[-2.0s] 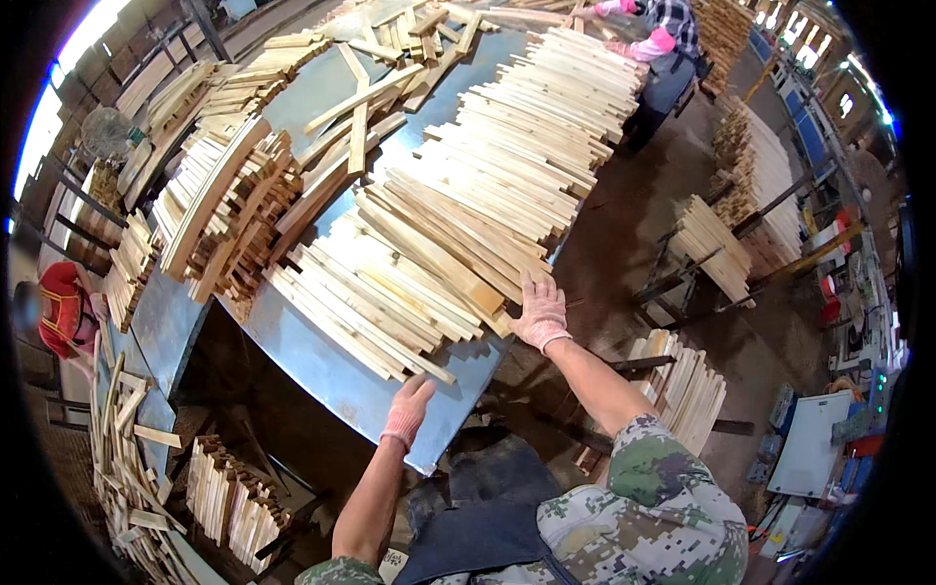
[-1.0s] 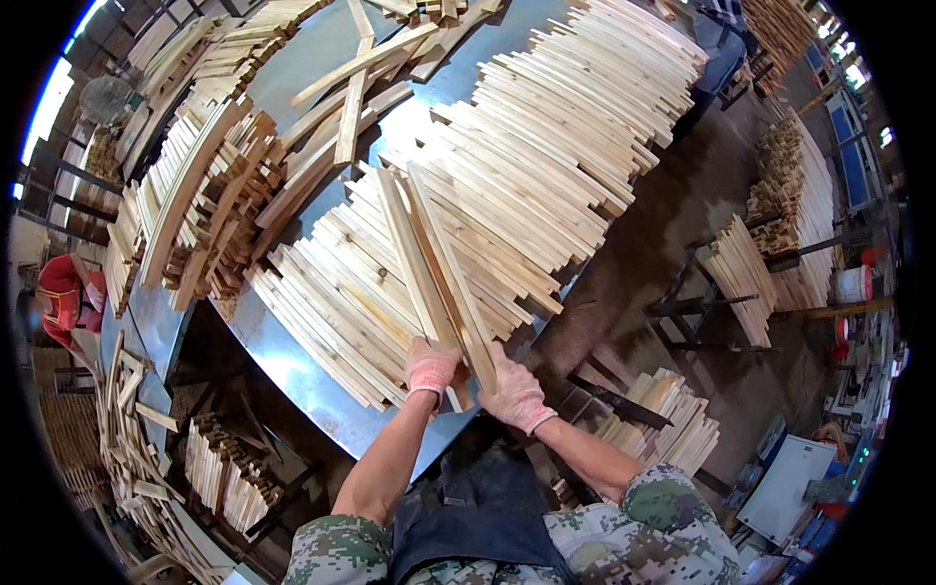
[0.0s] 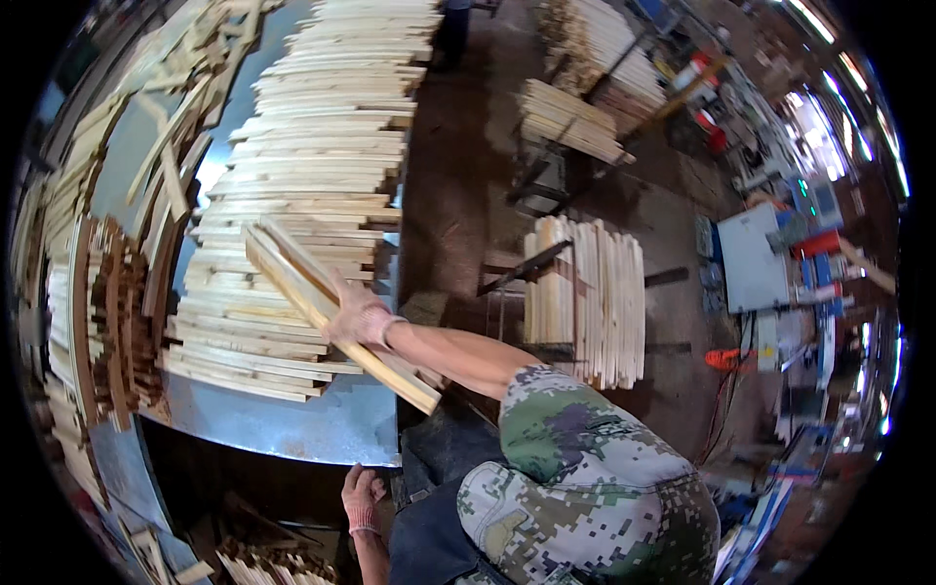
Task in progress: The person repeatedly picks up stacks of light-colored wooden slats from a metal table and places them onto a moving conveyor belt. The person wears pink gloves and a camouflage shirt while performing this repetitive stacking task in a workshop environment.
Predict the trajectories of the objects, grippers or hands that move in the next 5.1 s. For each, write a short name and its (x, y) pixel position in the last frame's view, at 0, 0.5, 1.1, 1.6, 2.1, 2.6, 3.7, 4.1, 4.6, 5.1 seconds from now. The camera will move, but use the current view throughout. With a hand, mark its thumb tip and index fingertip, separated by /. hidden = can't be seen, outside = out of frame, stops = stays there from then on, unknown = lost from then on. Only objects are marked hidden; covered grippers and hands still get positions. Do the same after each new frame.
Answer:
small bunch of wooden slats: (336, 310) (591, 313) (577, 307) (564, 297) (564, 297) (564, 297) hidden hidden hidden hidden
wide batch of light wooden slats: (271, 307) (271, 307) (271, 307) (271, 307) (271, 307) (271, 307) (268, 315) (306, 347) (333, 365) (306, 432)
narrow group of light wooden slats: hidden hidden hidden hidden (241, 372) (241, 372) (226, 382) (255, 403) (281, 422) (288, 528)
left hand: (369, 472)/(361, 463) (387, 467)/(383, 458) (388, 498)/(381, 493) (413, 494)/(403, 486) (387, 498)/(389, 499) (359, 496)/(355, 490) (251, 408)/(241, 423) (290, 427)/(278, 430) (319, 445)/(314, 436) (335, 519)/(324, 510)
right hand: (331, 336)/(336, 271) (597, 362)/(615, 291) (570, 326)/(597, 298) (569, 316)/(596, 293) (466, 277)/(478, 243) (390, 228)/(404, 192) (310, 234)/(309, 215) (375, 284)/(369, 275) (402, 296)/(402, 292) (355, 325)/(344, 323)

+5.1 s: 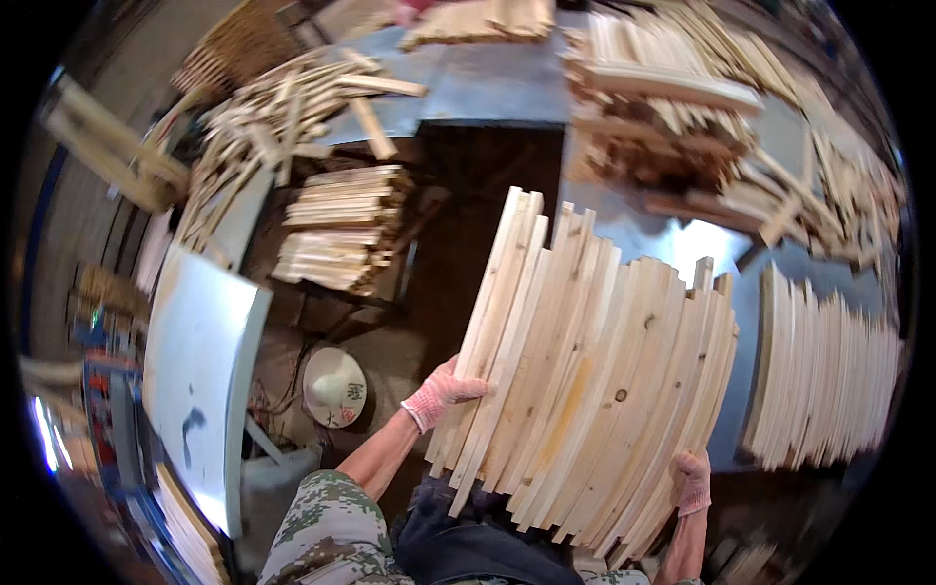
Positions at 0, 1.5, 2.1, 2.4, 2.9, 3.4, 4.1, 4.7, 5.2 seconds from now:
wide batch of light wooden slats: (592, 380) (198, 399) (196, 402) (197, 401) (211, 384) (187, 381) stops
narrow group of light wooden slats: (500, 339) (190, 443) (181, 448) (182, 446) (180, 447) (184, 438) (190, 480) (194, 471) (194, 471)
left hand: (489, 385)/(488, 362) (179, 442)/(179, 458) (210, 481)/(188, 477) (210, 470)/(185, 463) (210, 483)/(186, 472) (209, 491)/(188, 474) (226, 537)/(201, 514) (215, 582)/outside outside
right hand: (682, 452)/(677, 432) (201, 340)/(204, 335) (195, 347)/(203, 333) (193, 348)/(201, 334) (191, 348)/(200, 331) (179, 458)/(174, 429) (189, 495)/(180, 474) (193, 456)/(179, 437) (191, 454)/(179, 434)

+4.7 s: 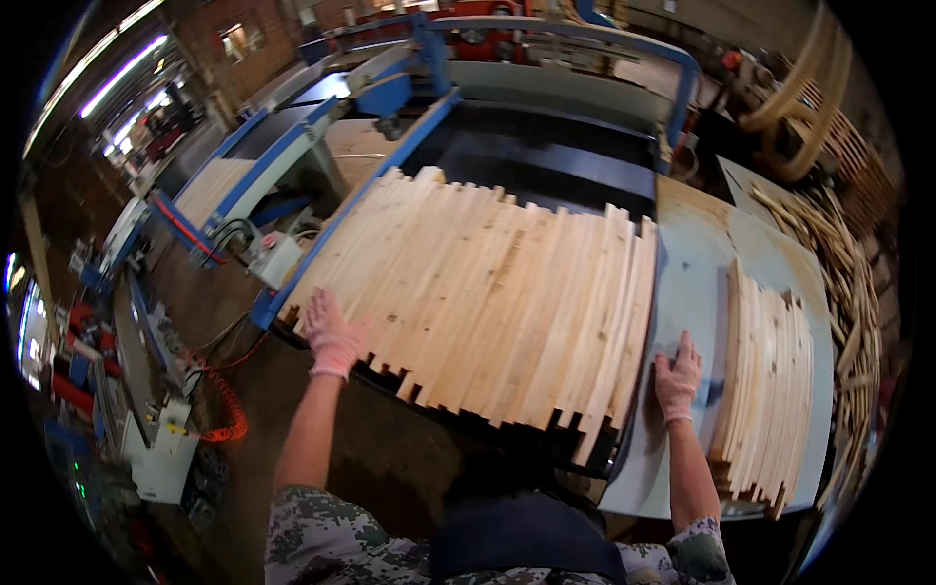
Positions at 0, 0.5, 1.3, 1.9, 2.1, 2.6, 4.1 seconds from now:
wide batch of light wooden slats: (765, 388) (765, 388) (765, 388) (765, 388) (765, 388) (752, 387) (703, 363)
left hand: (367, 319)/(325, 288) (289, 272)/(256, 253) (376, 334)/(385, 323) (543, 448)/(554, 440) (567, 451)/(580, 440) (639, 446)/(641, 415) (653, 375)/(646, 342)
right hand: (663, 358)/(688, 333) (653, 338)/(678, 315) (648, 326)/(673, 309) (626, 365)/(651, 337) (638, 390)/(662, 356) (793, 397)/(814, 391) (765, 372)/(758, 387)

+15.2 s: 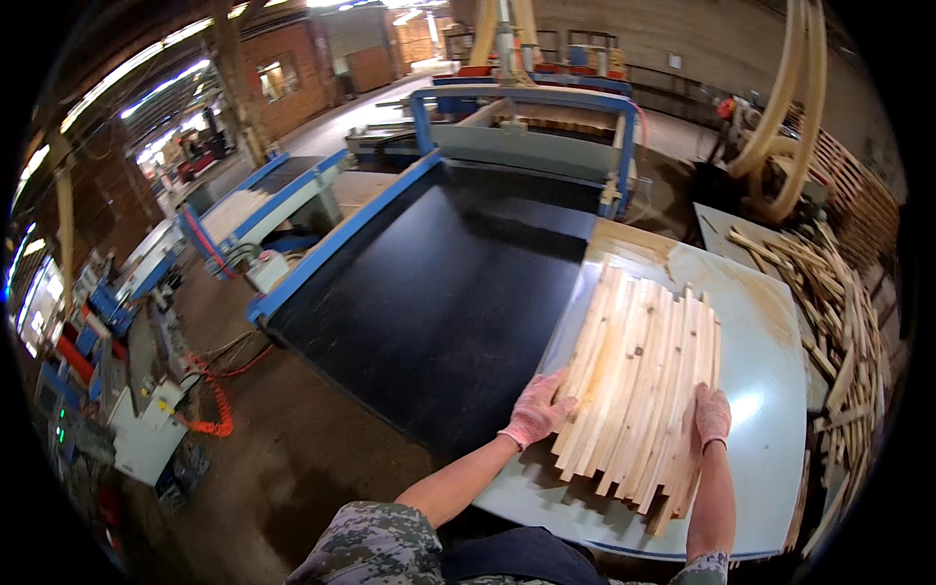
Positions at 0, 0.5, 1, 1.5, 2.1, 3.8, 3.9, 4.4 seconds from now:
wide batch of light wooden slats: (638, 386) (639, 378) (610, 357) (382, 304) (366, 277) hidden hidden hidden
left hand: (572, 400)/(562, 369) (573, 407)/(560, 373) (546, 412)/(531, 374) (314, 380)/(302, 368) (391, 482)/(388, 491) (623, 564)/(611, 558) (642, 565)/(631, 562) outside
right hand: (704, 384)/(711, 398) (706, 399)/(707, 416) (669, 391)/(679, 405) (441, 324)/(448, 331) (390, 370)/(394, 372) outside outside unknown

